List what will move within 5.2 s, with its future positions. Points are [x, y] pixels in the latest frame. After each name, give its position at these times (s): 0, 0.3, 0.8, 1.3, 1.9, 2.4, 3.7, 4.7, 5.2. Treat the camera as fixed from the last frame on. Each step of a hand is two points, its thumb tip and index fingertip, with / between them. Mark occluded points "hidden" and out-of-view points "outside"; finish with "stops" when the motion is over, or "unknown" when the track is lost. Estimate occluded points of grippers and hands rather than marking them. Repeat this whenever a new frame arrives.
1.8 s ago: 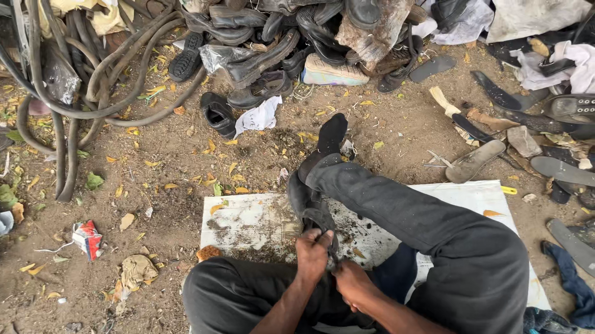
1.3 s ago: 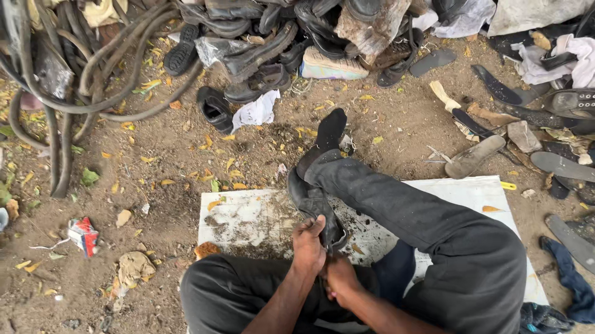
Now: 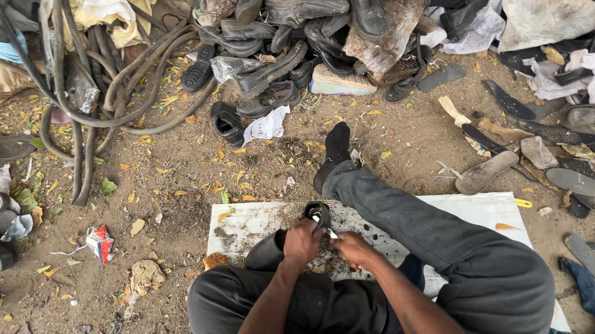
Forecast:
black shoe with stitched sole: [290, 234] [282, 228] [283, 221] [284, 220] [287, 213] [290, 213] [298, 213] [296, 209] [291, 220]
knife with pink handle: [335, 238] [316, 233] [316, 240] [316, 247] [315, 248] [325, 239] [322, 251] [323, 260] [323, 265]
left hand: [323, 230]/[314, 232] [305, 213]/[302, 219] [303, 208]/[302, 211] [291, 207]/[292, 207] [293, 214]/[283, 206] [306, 224]/[302, 229] [312, 223]/[310, 220] [297, 210]/[298, 211] [279, 227]/[268, 224]
right hand: [335, 240]/[332, 249] [317, 237]/[318, 242] [315, 233]/[314, 230] [311, 246]/[315, 248] [317, 261]/[317, 269] [326, 247]/[325, 244] [321, 252]/[321, 257] [300, 271]/[297, 279] [327, 280]/[325, 267]

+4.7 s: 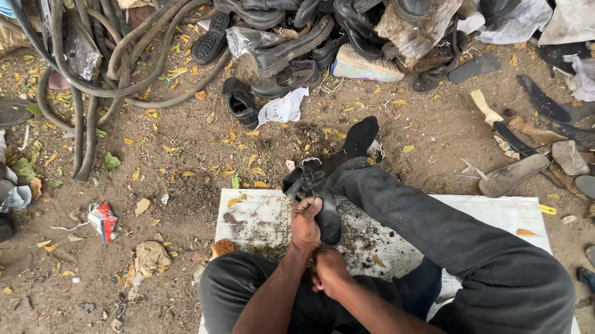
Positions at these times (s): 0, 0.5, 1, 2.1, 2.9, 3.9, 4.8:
black shoe with stitched sole: [316, 199] [308, 210] [309, 200] [305, 213] stops
knife with pink handle: [339, 253] [340, 258] hidden [349, 246] [339, 235] [328, 236] [322, 225]
left hand: [317, 201]/[318, 202] [295, 217]/[284, 213] [292, 206]/[291, 218] [286, 210]/[274, 203] [295, 222]/[283, 197] [279, 204]/[273, 195] [293, 188]/[274, 187]
right hand: [317, 263]/[313, 271] [344, 274]/[341, 260] [317, 241]/[310, 226] [354, 259]/[345, 241] [346, 258]/[341, 228] [339, 256]/[331, 228] [328, 245]/[328, 227]

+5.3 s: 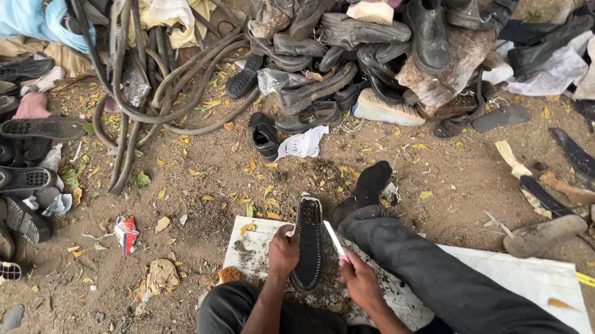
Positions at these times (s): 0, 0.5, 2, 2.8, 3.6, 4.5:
black shoe with stitched sole: [308, 243] hidden [23, 217] stops
black leather shoe: [263, 135] [263, 135] [324, 230] stops
left hand: [293, 238]/[292, 232] [262, 137]/[254, 136] [317, 253]/[318, 242] [313, 247]/[315, 245] [324, 250]/[322, 243] [327, 251]/[324, 248]

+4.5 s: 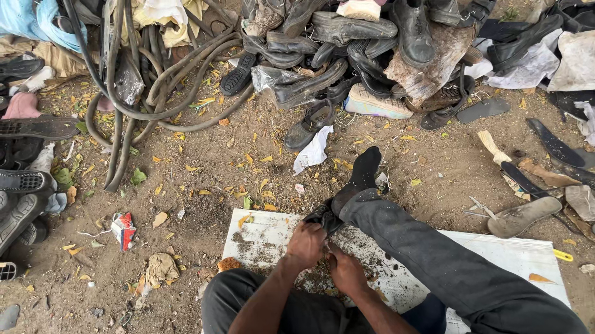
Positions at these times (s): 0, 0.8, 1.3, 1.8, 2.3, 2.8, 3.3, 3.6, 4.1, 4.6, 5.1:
black leather shoe: [323, 220] [320, 217] [320, 218] [323, 220] [320, 218] [321, 218] [330, 228] [335, 227] [337, 230] [348, 236] [366, 239]
knife with pink handle: [328, 247] [323, 250] [315, 255] [320, 237] [325, 220] [328, 223] [357, 270] [347, 257] [343, 266] [349, 281] [353, 277]
left hand: [323, 240]/[319, 237] [322, 233]/[318, 233] [321, 233]/[318, 232] [321, 234]/[325, 227] [319, 243]/[320, 239] [318, 243]/[318, 230] [345, 245]/[341, 247] [345, 240]/[341, 243] [346, 238]/[343, 242] [352, 232]/[348, 236] [358, 223]/[355, 225]
right hand: [329, 255]/[329, 241] [323, 262]/[319, 268] [316, 265]/[312, 257] [352, 255]/[349, 249] [342, 248]/[337, 222] [344, 243]/[335, 221] [362, 283]/[363, 271] [348, 266]/[346, 267] [341, 278]/[343, 267] [348, 287]/[353, 266] [353, 271]/[351, 265]

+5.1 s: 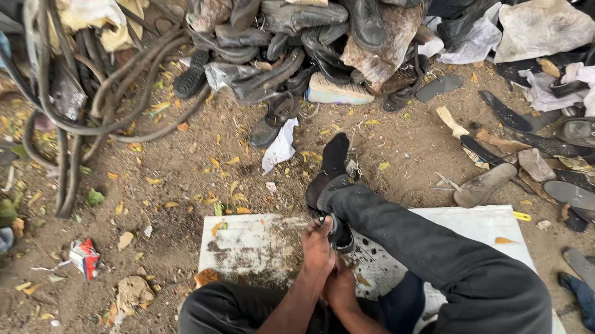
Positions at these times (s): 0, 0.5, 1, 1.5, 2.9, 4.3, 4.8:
black leather shoe: [338, 232] [327, 226] [290, 232] [291, 227] [290, 218] [295, 225] [300, 223]
knife with pink handle: [331, 271] [334, 267] [327, 239] [318, 246] [318, 250] [322, 268] [317, 277]
left hand: [329, 217]/[326, 220] [321, 245]/[323, 238] [313, 224]/[309, 221] [306, 214]/[303, 212] [301, 214]/[299, 214] [293, 209]/[297, 220] [288, 207]/[293, 224]
right hand: [330, 266]/[328, 260] [333, 277]/[330, 272] [327, 248]/[326, 235] [321, 248]/[319, 244] [322, 260]/[318, 253] [327, 271]/[322, 257] [317, 282]/[316, 273]

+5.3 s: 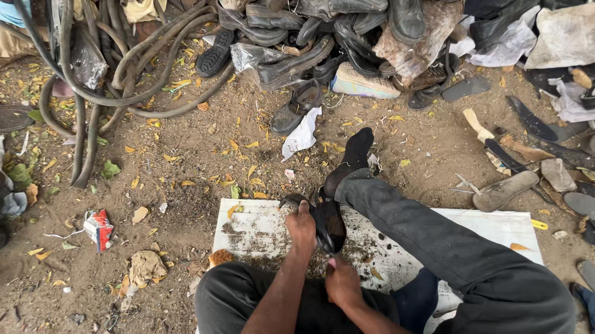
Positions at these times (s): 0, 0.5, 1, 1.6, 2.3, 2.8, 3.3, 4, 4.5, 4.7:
black leather shoe: [321, 221] [308, 225] [304, 227] [303, 226] [296, 232] [280, 257] [281, 270] [275, 284] [291, 217] [303, 222]
knife with pink handle: [331, 260] [325, 263] [327, 229] [309, 206] [324, 246] [334, 263] [370, 253] [342, 289] [331, 250] [332, 252]
left hand: [302, 201]/[310, 211] [292, 208]/[278, 220] [302, 206]/[297, 208] [304, 208]/[298, 211] [292, 218]/[285, 218] [296, 232]/[285, 232] [295, 254]/[285, 254] [276, 266]/[266, 268] [300, 213]/[288, 211] [313, 220]/[295, 209]
right hand: [329, 276]/[330, 265] [331, 281]/[332, 262] [329, 236]/[328, 218] [321, 228]/[317, 205] [333, 271]/[323, 245] [345, 276]/[333, 258] [374, 270]/[360, 241] [358, 296]/[339, 277] [338, 261]/[333, 243] [335, 262]/[328, 242]

